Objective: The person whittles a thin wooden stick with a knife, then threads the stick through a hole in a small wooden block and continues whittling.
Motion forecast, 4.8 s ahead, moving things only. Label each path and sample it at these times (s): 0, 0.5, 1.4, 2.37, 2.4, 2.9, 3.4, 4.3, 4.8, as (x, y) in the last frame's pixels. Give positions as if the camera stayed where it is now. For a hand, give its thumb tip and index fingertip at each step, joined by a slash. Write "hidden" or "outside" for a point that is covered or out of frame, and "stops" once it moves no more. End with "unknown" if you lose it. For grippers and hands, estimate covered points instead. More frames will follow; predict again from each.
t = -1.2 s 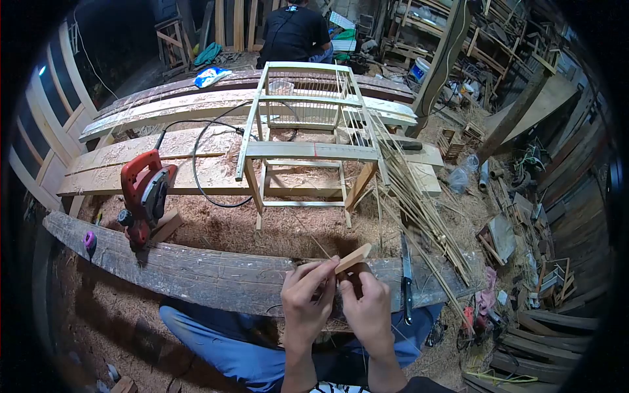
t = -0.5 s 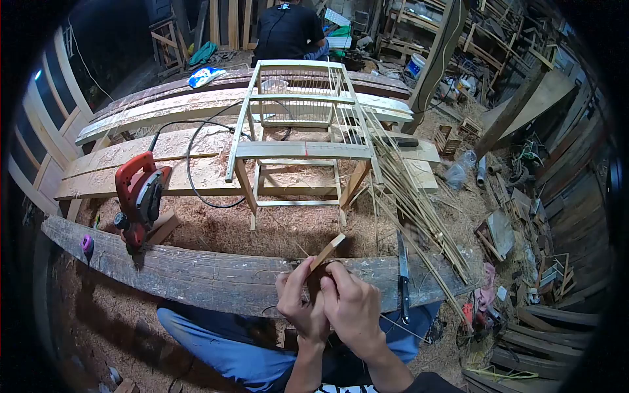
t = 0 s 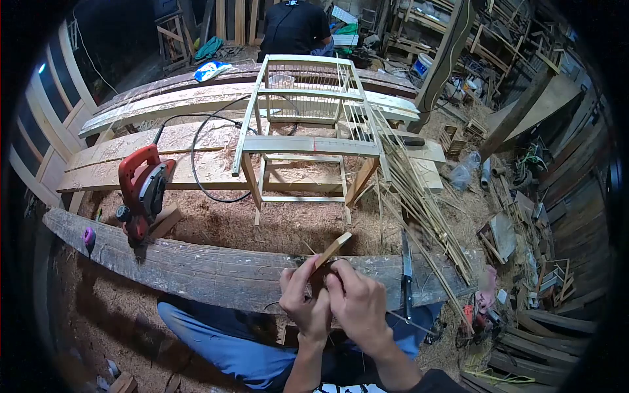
small wooden block: (324, 258) (253, 250) (304, 276) (307, 293) stops
thin wooden stick: (348, 285) (344, 293) (367, 279) (367, 251) (367, 252) (370, 251) (381, 244) (393, 242) (385, 251)
knife with black handle: (407, 275) (407, 275) (407, 275) (414, 269) (415, 269) (423, 261) (404, 273) (392, 290) (428, 265)
left hand: (323, 277)/(312, 254) (263, 266)/(245, 243) (301, 269)/(290, 252) (351, 269)/(352, 267) (352, 269)/(353, 267) (363, 266)/(366, 266) (368, 272)/(371, 269) (366, 292)/(367, 281) (353, 288)/(359, 276)
right hand: (330, 275)/(334, 270) (343, 293)/(346, 293) (371, 273)/(376, 270) (397, 286)/(416, 265) (396, 287)/(414, 265) (406, 280)/(420, 260) (383, 289)/(397, 276) (381, 292)/(395, 279) (415, 271)/(430, 266)

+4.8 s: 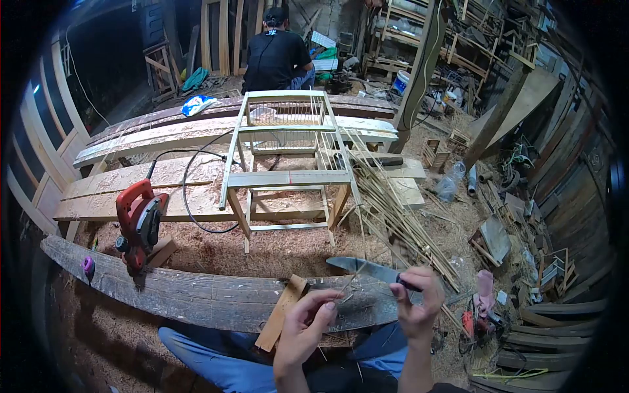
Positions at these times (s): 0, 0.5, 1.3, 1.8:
thin wooden stick: (361, 267) (342, 256) (367, 268) (313, 270)
knife with black handle: (381, 274) (341, 297) (341, 307) (412, 265)
left hand: (333, 303)/(339, 292) (323, 295)/(328, 282) (339, 308)/(339, 296) (305, 303)/(309, 294)
right hand: (389, 283)/(404, 277) (344, 304)/(363, 295) (347, 314)/(367, 299) (414, 271)/(423, 268)

